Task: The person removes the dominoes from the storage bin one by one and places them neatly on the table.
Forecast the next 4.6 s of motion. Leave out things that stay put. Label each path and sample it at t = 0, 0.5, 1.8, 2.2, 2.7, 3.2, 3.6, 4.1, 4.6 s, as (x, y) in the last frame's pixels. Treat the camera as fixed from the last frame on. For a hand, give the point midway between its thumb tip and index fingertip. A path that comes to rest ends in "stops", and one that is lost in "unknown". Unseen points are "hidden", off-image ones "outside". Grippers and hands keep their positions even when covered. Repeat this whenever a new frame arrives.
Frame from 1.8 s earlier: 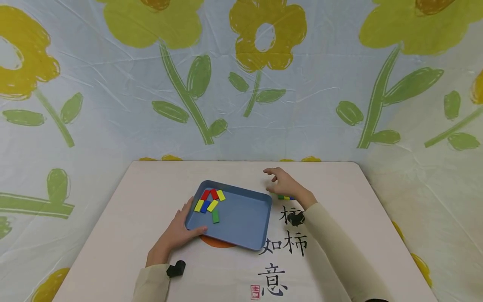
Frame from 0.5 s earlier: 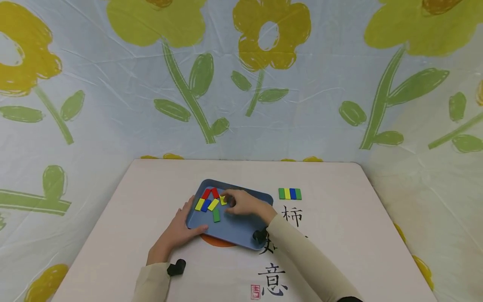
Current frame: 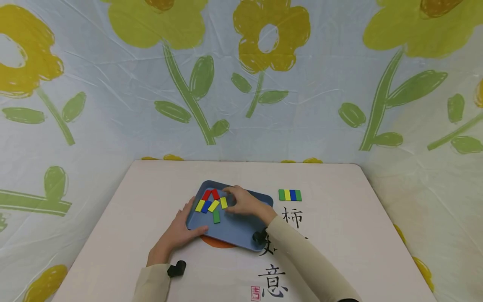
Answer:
yellow domino: (223, 202) (224, 202) (253, 188) (275, 187) (297, 188) (305, 194) stops
right hand: (223, 202) (222, 202) (252, 189) (275, 188) (298, 189) (307, 195) stops

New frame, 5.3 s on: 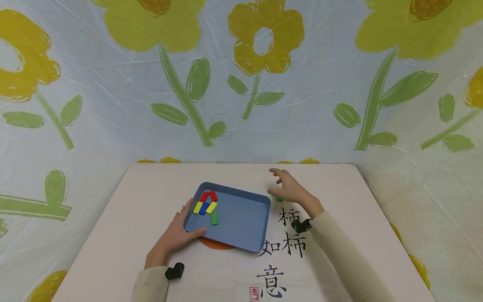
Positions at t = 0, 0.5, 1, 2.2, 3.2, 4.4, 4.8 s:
green domino: (214, 218) (214, 218) (214, 218) (214, 217) (227, 205) (273, 189) (294, 191)
right hand: (270, 181) (238, 187) (222, 199) (212, 218) (226, 207) (274, 189) (294, 192)

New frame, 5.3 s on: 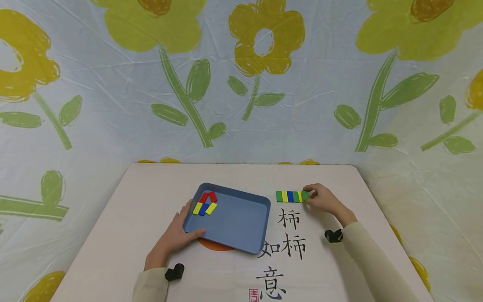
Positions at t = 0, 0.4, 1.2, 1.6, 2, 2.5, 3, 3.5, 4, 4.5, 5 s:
yellow domino: (211, 208) (211, 208) (211, 208) (211, 208) (211, 208) (211, 208) (211, 208) (208, 209) (215, 204) (238, 190) (273, 183)
right hand: (306, 197) (309, 198) (307, 193) (292, 180) (262, 181) (225, 193) (213, 206) (207, 212) (214, 206) (238, 190) (274, 184)

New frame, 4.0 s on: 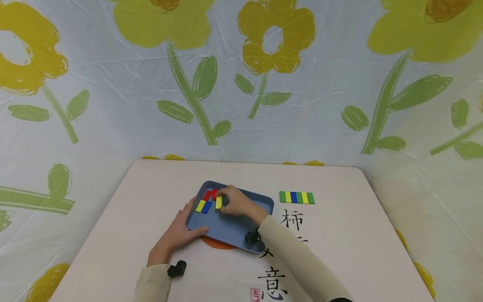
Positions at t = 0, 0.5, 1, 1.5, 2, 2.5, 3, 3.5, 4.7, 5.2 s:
yellow domino: (219, 202) (242, 189) (278, 183) (309, 191) (317, 196) stops
right hand: (218, 204) (242, 189) (278, 184) (310, 192) (320, 198) (320, 201) (318, 201) (319, 200) (232, 189) (214, 202)

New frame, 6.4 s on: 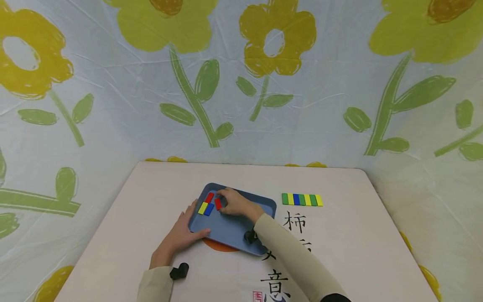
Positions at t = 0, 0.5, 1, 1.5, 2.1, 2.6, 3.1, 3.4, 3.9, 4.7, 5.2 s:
red domino: (218, 204) (217, 204) (224, 202) (250, 189) (297, 187) (321, 194) (326, 199) stops
right hand: (218, 203) (216, 205) (222, 205) (249, 191) (296, 189) (321, 196) (326, 202) (326, 203) (326, 199) (280, 180) (238, 187)

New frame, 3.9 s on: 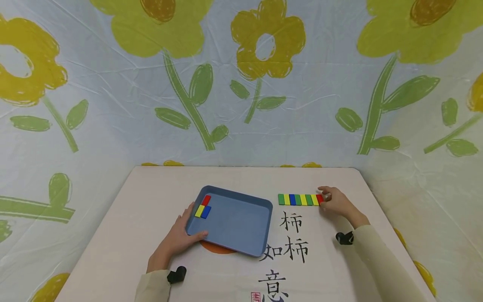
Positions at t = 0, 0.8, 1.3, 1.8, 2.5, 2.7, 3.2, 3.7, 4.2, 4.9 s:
blue domino: (205, 212) (205, 212) (205, 212) (205, 212) (205, 212) (206, 212) (207, 211) (218, 203) (233, 193) (268, 184)
right hand: (321, 198) (275, 181) (233, 189) (212, 206) (203, 214) (203, 214) (205, 212) (216, 205) (233, 195) (268, 185)

